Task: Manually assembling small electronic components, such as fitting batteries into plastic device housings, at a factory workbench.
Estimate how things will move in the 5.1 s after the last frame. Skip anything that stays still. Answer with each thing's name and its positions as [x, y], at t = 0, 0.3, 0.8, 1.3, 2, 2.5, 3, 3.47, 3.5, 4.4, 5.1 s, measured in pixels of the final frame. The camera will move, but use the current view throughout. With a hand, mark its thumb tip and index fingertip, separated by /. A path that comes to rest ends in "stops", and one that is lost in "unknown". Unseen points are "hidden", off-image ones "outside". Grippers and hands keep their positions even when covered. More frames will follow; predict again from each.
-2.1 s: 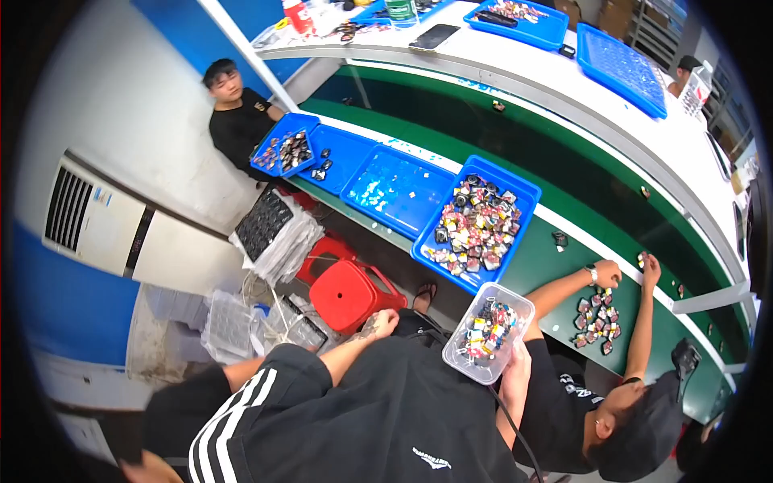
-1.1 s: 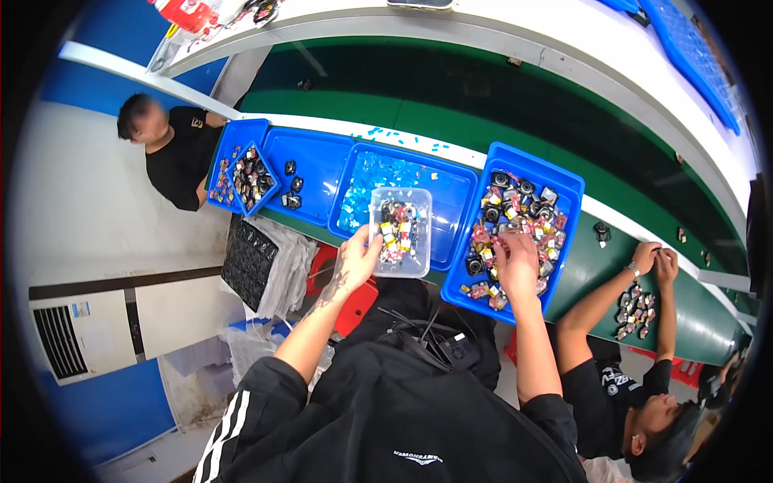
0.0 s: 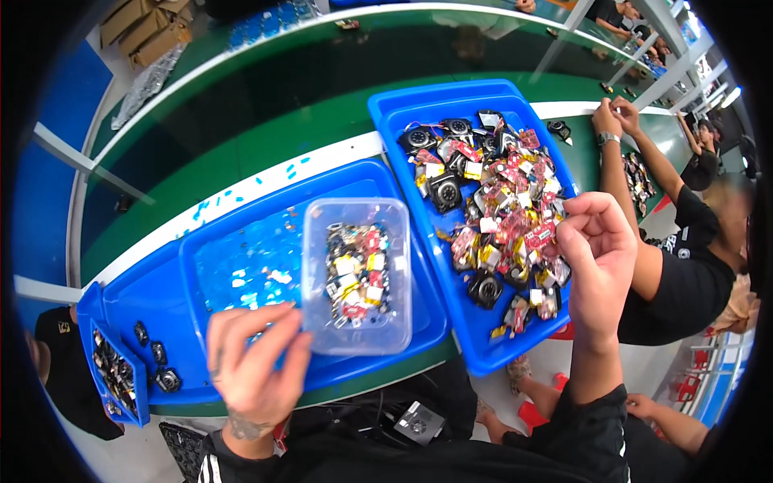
red circuit board with battery: [559, 220] [467, 351] [400, 372] [253, 304] [347, 449] [348, 458] [353, 455] [329, 457] [332, 457] [321, 421] [312, 395]
left hand: [298, 336]/[294, 316] [438, 401]/[471, 383] [401, 393]/[405, 385] [218, 291]/[258, 295] [348, 455]/[340, 452] [351, 466]/[345, 461] [351, 463]/[345, 458] [325, 463]/[324, 456] [325, 463]/[325, 455] [289, 404]/[303, 393] [298, 396]/[295, 384]
right hand: [561, 227]/[567, 206] [486, 327]/[480, 305] [527, 379]/[517, 377] [459, 374]/[452, 378] [480, 377]/[476, 367] [352, 461]/[350, 456] [359, 460]/[351, 445] [330, 463]/[327, 445] [331, 461]/[330, 444] [337, 432]/[325, 404] [336, 406]/[329, 396]

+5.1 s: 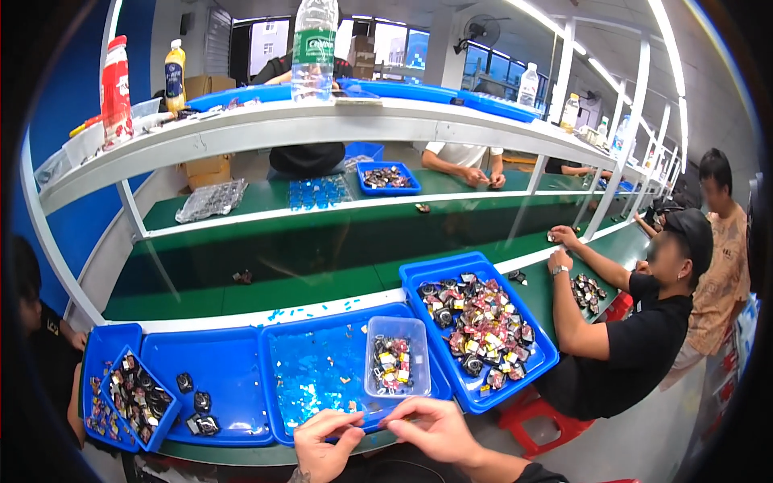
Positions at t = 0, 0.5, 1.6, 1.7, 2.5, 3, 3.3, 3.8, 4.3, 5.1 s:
red circuit board with battery: [372, 423] [475, 67] hidden hidden hidden hidden hidden hidden hidden hidden
red circuit board with battery: hidden hidden hidden hidden hidden hidden [459, 301] [430, 359] [399, 370] [393, 375]
left hand: [358, 428]/[357, 418] [344, 424]/[342, 424] [332, 372]/[331, 366] [331, 373]/[330, 366] [337, 374]/[332, 369] [339, 378]/[338, 373] [327, 372]/[325, 368] [377, 378]/[385, 372] [380, 369]/[388, 366] [382, 390]/[381, 377]
right hand: [391, 425]/[386, 420] [475, 68]/[480, 62] [458, 290]/[459, 286] [454, 295]/[455, 290] [439, 296]/[439, 294] [456, 286]/[460, 286] [461, 285]/[462, 288] [436, 340]/[435, 338] [413, 358]/[402, 357] [400, 384]/[408, 364]

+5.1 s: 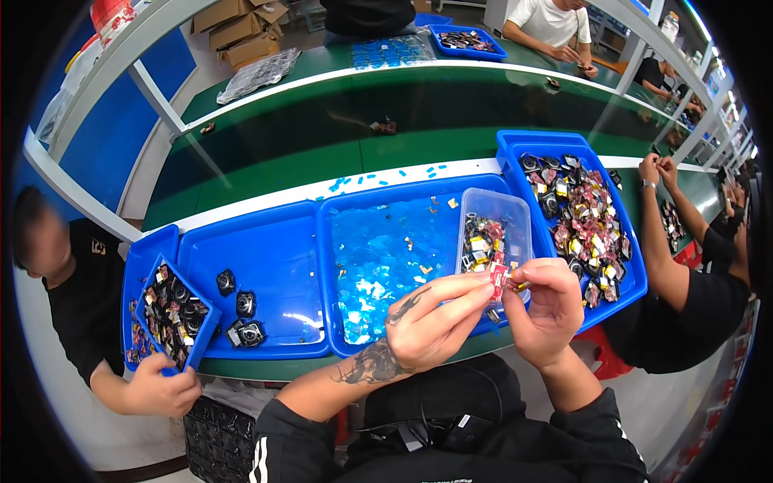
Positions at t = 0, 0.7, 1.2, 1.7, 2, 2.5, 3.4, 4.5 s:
red circuit board with battery: [501, 280] [497, 281] [498, 300] [508, 305] [485, 293] [429, 270] [472, 267] [473, 303]
left hand: [482, 299]/[489, 283] [482, 301]/[494, 292] [479, 296]/[488, 287] [472, 321]/[499, 309] [470, 275]/[469, 260] [416, 231]/[429, 228] [443, 256]/[437, 219] [463, 284]/[440, 231]
right hand: [502, 291]/[525, 268] [498, 298]/[522, 271] [494, 315]/[507, 305] [500, 313]/[515, 304] [509, 278]/[501, 276] [456, 306]/[450, 290] [477, 265]/[486, 257] [471, 313]/[486, 289]

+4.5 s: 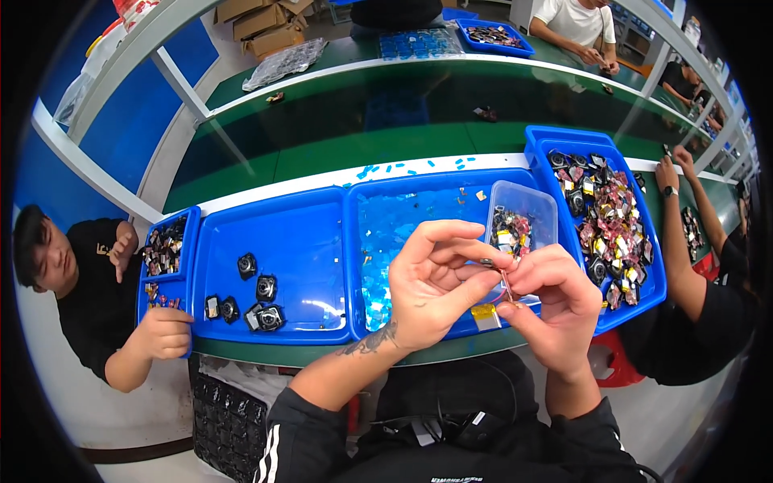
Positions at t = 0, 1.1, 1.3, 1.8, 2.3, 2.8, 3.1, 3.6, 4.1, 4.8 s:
red circuit board with battery: [499, 296] [514, 276] [519, 268] outside hidden hidden hidden hidden hidden hidden
black housing with circuit board and battery: hidden hidden hidden hidden hidden hidden hidden hidden [610, 190] [571, 258]
left hand: [490, 276]/[469, 220] [495, 269]/[477, 230] [497, 281]/[470, 226] [493, 275]/[479, 232] [483, 269]/[475, 237] [460, 247]/[448, 227] [459, 245]/[448, 227] [460, 250]/[452, 233] [462, 251]/[457, 232] [564, 304]/[551, 235]
right hand: [496, 306]/[513, 281] [522, 284]/[531, 255] [528, 268]/[534, 245] outside [590, 140]/[586, 133] [559, 197]/[558, 192] [582, 197]/[573, 181] [565, 179]/[568, 179] [629, 172]/[626, 174] [598, 240]/[597, 236]

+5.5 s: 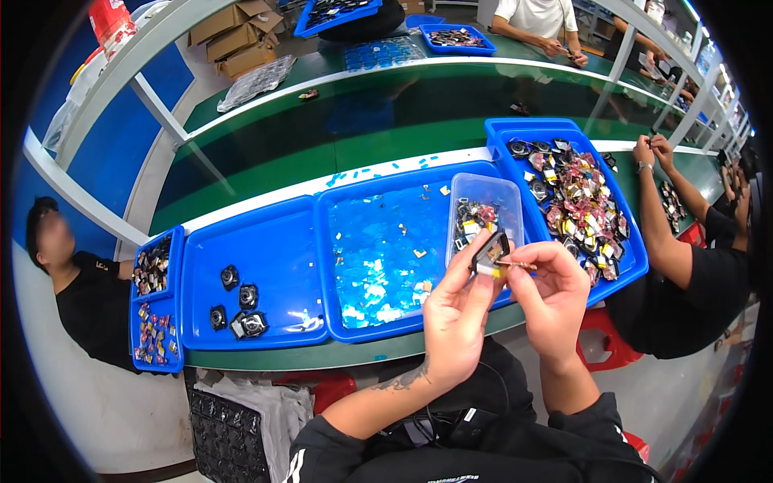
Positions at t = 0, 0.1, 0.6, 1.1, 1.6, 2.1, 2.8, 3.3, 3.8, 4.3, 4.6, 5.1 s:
black housing with circuit board and battery: [493, 256] [491, 264] [492, 271] [487, 277] [482, 275] [483, 275] [482, 276] [475, 278] [456, 292] [366, 336] [346, 336] [318, 346]
left hand: [486, 274]/[483, 234] [486, 275]/[480, 236] [492, 292]/[473, 252] [482, 302]/[464, 279] [480, 302]/[460, 262] [477, 302]/[463, 268] [474, 300]/[460, 269] [465, 293]/[456, 269] [445, 308]/[436, 279] [375, 338]/[369, 325] [359, 338]/[347, 312] [337, 354]/[314, 327]
right hand: [511, 275]/[515, 254] [507, 276]/[514, 259] [508, 280]/[511, 270] [492, 300]/[492, 286] [495, 296]/[502, 289] [488, 294]/[496, 292] [485, 293]/[501, 294] [478, 294]/[491, 277] [466, 301]/[471, 288] [429, 310]/[428, 298] [468, 270]/[465, 263] [420, 220]/[411, 208]

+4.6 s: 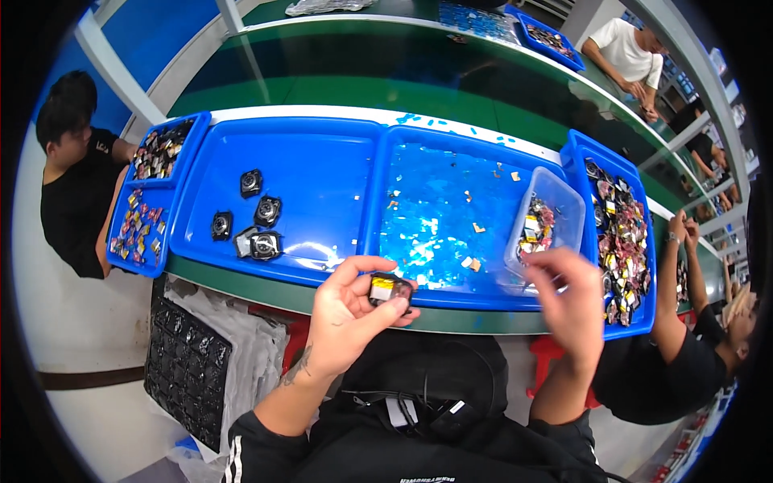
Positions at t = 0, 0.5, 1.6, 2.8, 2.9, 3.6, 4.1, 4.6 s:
black housing with circuit board and battery: [390, 291] [353, 292] [496, 225] [495, 232] [496, 234] [501, 234] [507, 234] [508, 232]
tiny metal clip: hidden hidden hidden hidden hidden [551, 237] [530, 235] [521, 231]
left hand: [406, 298]/[400, 264] [373, 308]/[356, 269] [507, 246]/[507, 204] [503, 253]/[506, 212] [506, 257]/[510, 215] [512, 257]/[514, 212] [514, 260]/[519, 211] [516, 258]/[518, 205]
right hand: [537, 268]/[538, 260] [517, 199]/[512, 183] [544, 253]/[539, 247] [522, 250]/[523, 250] [521, 248]/[521, 250] [553, 249]/[557, 246] [539, 242]/[533, 233] [530, 238]/[534, 232]

